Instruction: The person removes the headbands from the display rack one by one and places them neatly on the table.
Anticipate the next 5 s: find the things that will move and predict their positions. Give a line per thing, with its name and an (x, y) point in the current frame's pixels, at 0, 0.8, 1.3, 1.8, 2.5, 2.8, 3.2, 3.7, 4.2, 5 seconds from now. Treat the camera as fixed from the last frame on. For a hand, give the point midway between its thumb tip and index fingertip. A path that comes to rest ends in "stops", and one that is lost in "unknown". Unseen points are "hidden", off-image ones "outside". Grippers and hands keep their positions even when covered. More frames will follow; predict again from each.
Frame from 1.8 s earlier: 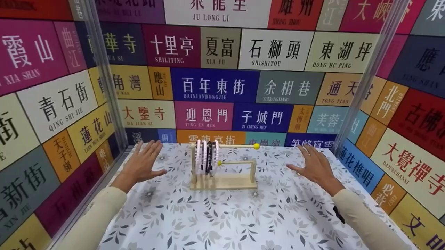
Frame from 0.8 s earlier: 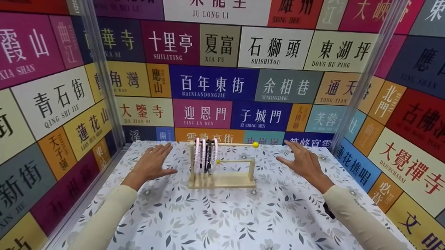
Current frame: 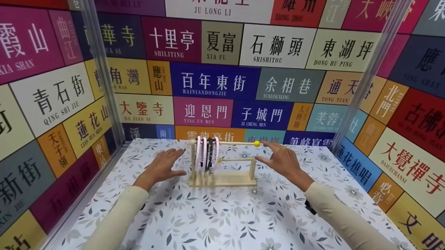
pale pink toothed headband: (216, 151) (216, 151) (216, 151) (216, 151) (216, 151) (217, 151) (218, 151) (220, 145) (225, 142) (239, 135)
left hand: (190, 158) (195, 168) (198, 172) (198, 174) stops
right hand: (262, 147) (231, 155) (222, 157) (219, 162) (218, 165) (220, 165) (224, 161) (226, 158) (232, 153) (247, 147)

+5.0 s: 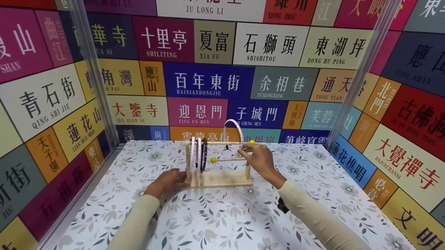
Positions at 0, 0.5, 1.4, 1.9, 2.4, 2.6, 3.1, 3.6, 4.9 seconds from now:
pale pink toothed headband: (234, 135) (247, 132) (262, 134) (261, 147) (260, 154) (260, 157) (259, 161) (259, 163) (261, 168)
right hand: (242, 147) (255, 142) (272, 144) (272, 154) (272, 159) stops

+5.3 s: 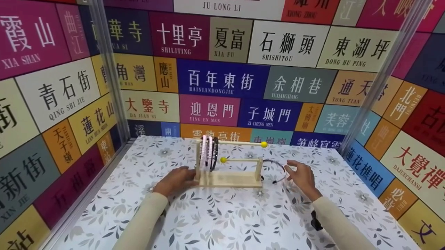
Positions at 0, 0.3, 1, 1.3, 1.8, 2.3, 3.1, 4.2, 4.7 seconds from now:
black toothed headband: (215, 153) (215, 153) (215, 153) (215, 153) (215, 153) (215, 153) (215, 153) (220, 148) (224, 143)
right hand: (289, 160) (284, 157) (265, 153) (258, 153) (238, 154) (226, 157) (218, 160) (228, 155) (233, 149)

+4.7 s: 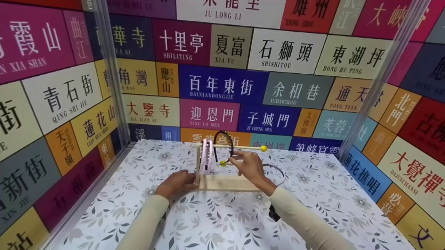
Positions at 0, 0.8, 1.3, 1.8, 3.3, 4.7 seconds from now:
black toothed headband: (224, 147) (239, 141) (256, 137) (272, 137) (304, 172) (301, 180)
right hand: (233, 153) (251, 147) (266, 143) (283, 145) (319, 175) (318, 180)

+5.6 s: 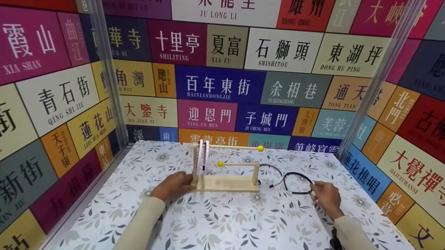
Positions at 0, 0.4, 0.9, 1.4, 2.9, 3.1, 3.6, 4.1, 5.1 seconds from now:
right hand: (316, 180) (313, 173) (302, 167) (290, 163) (243, 161) (236, 161) (217, 162) (209, 164) (213, 164)

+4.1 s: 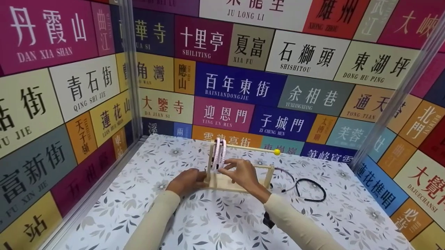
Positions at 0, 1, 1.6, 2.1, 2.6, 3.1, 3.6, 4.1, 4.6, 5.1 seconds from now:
pale pink toothed headband: (223, 153) (224, 152) (227, 149) (234, 145) (241, 142) (252, 141) (264, 141) (274, 143) (284, 146) (292, 156)
right hand: (225, 163) (229, 163) (236, 160) (242, 156) (250, 154) (261, 153) (273, 153) (283, 155) (294, 158) (303, 167)

